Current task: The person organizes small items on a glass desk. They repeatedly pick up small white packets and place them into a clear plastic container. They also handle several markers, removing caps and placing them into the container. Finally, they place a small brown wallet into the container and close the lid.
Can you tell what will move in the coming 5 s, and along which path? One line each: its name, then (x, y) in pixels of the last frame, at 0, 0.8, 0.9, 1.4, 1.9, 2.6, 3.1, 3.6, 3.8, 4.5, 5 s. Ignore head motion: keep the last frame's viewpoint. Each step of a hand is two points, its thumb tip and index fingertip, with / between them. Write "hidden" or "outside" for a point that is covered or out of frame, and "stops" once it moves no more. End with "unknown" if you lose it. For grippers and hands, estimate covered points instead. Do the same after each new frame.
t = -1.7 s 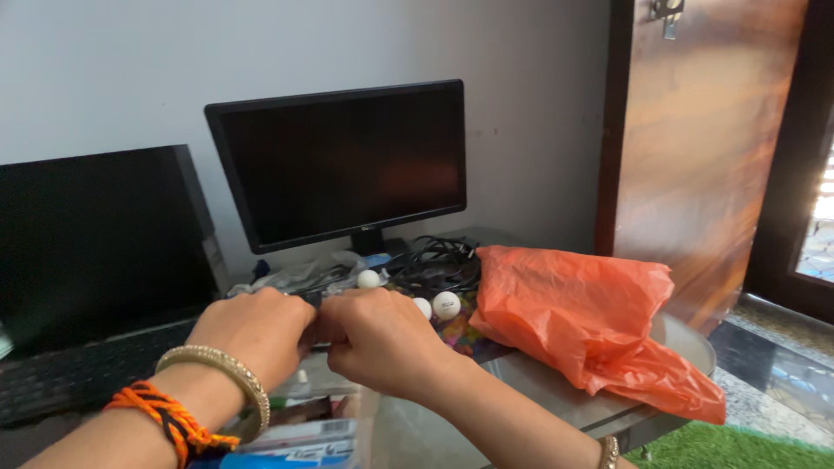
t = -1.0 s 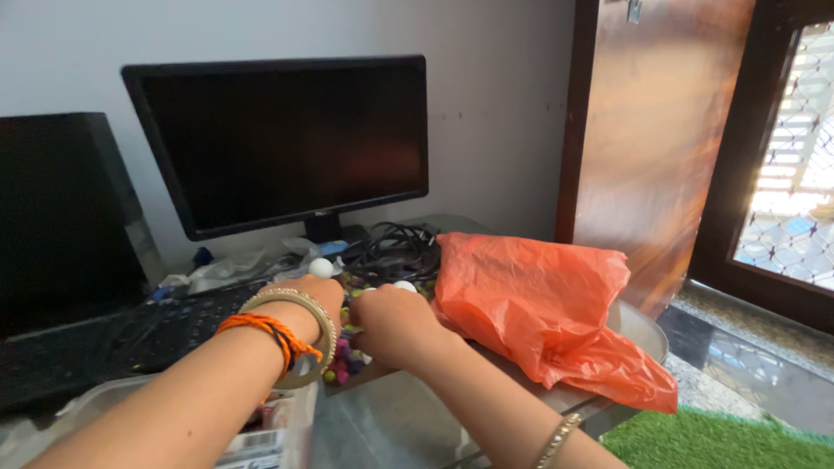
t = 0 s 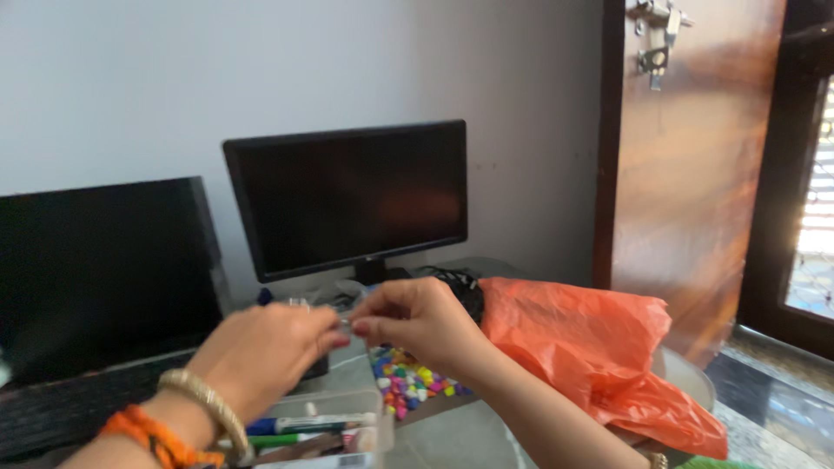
white ping-pong ball: (427, 332) (427, 332) (427, 332) (435, 347) (319, 330) (190, 456) (207, 441) hidden hidden hidden (365, 328)
white ping-pong ball: (452, 328) (452, 328) (452, 328) (421, 334) (387, 341) (305, 413) (410, 320) stops
left hand: (349, 341)/(317, 353) (342, 336)/(355, 329) (370, 334)/(386, 328) (427, 351)/(432, 345) (330, 351)/(318, 329) (215, 462)/(199, 453) (243, 413)/(229, 408) (344, 318)/(354, 309) (360, 325)/(371, 311) (391, 341)/(395, 329) (337, 329)/(340, 309)
right hand: (360, 326)/(357, 321) (437, 327)/(431, 304) (447, 337)/(438, 308) (452, 342)/(447, 328) (390, 352)/(388, 326) (298, 437)/(274, 410) (291, 395)/(287, 364) (398, 329)/(372, 308) (393, 315)/(387, 303) (411, 328)/(410, 315) (361, 316)/(372, 297)

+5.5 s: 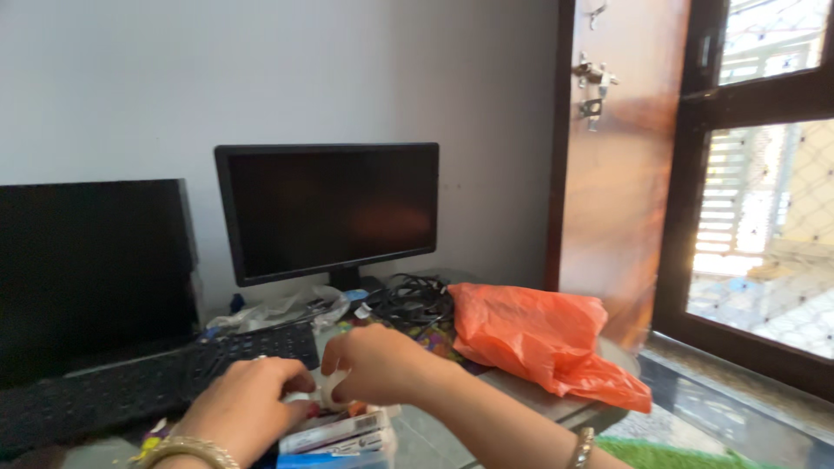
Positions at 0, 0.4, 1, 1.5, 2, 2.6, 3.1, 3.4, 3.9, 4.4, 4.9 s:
white ping-pong ball: (338, 388) (422, 316) stops
clear plastic container of markers: (326, 436) (326, 436) (379, 390) (403, 356) (395, 356) stops
left hand: (313, 412)/(308, 394) (174, 408)/(167, 416) (305, 370)/(275, 361) (347, 346)/(317, 333) (397, 403)/(346, 358) outside/(262, 427) (148, 466)/(104, 433) (131, 433)/(87, 429) (83, 420)/(61, 425) (155, 402)/(143, 407) outside/(182, 468)
right hand: (339, 402)/(328, 374) (363, 375)/(393, 376) (424, 314)/(455, 346) (458, 289)/(479, 294) (421, 350)/(420, 309) (328, 418)/(330, 408) outside/(257, 395) outside/(190, 408) outside/(177, 419) (182, 444)/(216, 437) outside

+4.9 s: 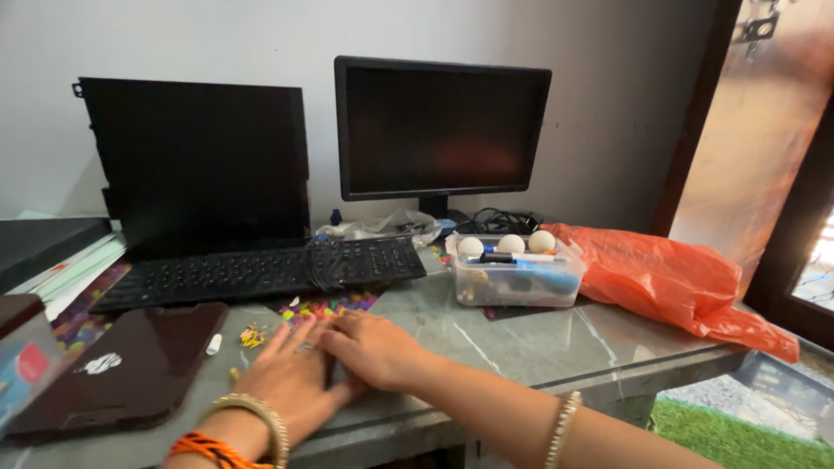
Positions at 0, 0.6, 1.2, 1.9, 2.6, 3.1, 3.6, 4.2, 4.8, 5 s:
brown lid with white sticker: (128, 366) (128, 366) (146, 339) (199, 234) (515, 244) (503, 226) (520, 241) stops
left hand: (360, 384)/(324, 331) (312, 371)/(271, 309) (150, 349)/(87, 327) (192, 257)/(107, 215) (514, 263)/(483, 232) (473, 270)/(449, 234) (340, 373)/(300, 332) (122, 169)/(185, 230) (268, 225)/(214, 206) (88, 307)/(32, 292)
right hand: (328, 341)/(328, 333) (293, 323)/(293, 316) (196, 389)/(205, 373) (273, 270)/(278, 244) (558, 253)/(551, 244) (499, 221)/(503, 204) (332, 330)/(337, 319) (229, 241)/(220, 261) (276, 129)/(233, 166) (69, 189)/(91, 227)

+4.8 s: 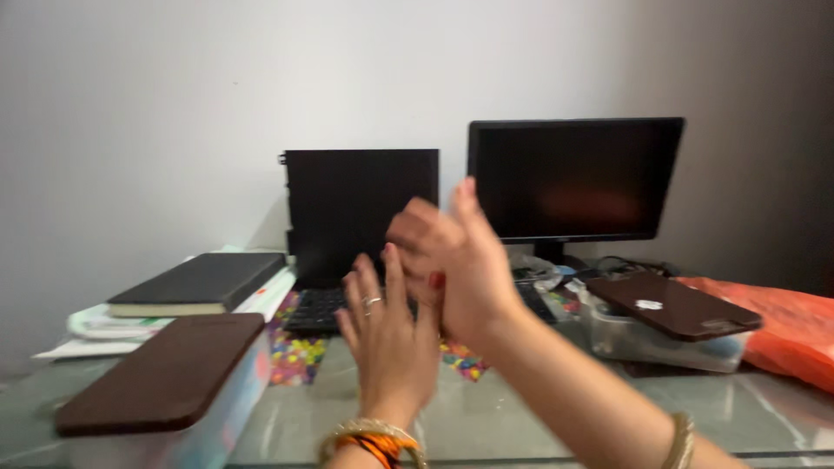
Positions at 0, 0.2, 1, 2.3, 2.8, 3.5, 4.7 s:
clear plastic container with red and white items: (195, 419) (195, 419) (358, 350) (568, 401) (566, 406) (592, 397) (592, 397)
plain brown lid: (169, 370) (169, 370) (353, 275) (577, 336) (575, 341) (551, 317) (316, 385)
left hand: (444, 274)/(392, 256) (301, 333)/(260, 319) (306, 265)/(296, 313) (542, 377)/(493, 309) (528, 389)/(485, 307) (520, 387)/(484, 262) (492, 296)/(485, 286)
right hand: (461, 199)/(409, 224) (330, 248)/(315, 272) (390, 279)/(386, 287) (647, 395)/(585, 319) (668, 380)/(591, 325) (596, 372)/(547, 267) (532, 335)/(528, 323)

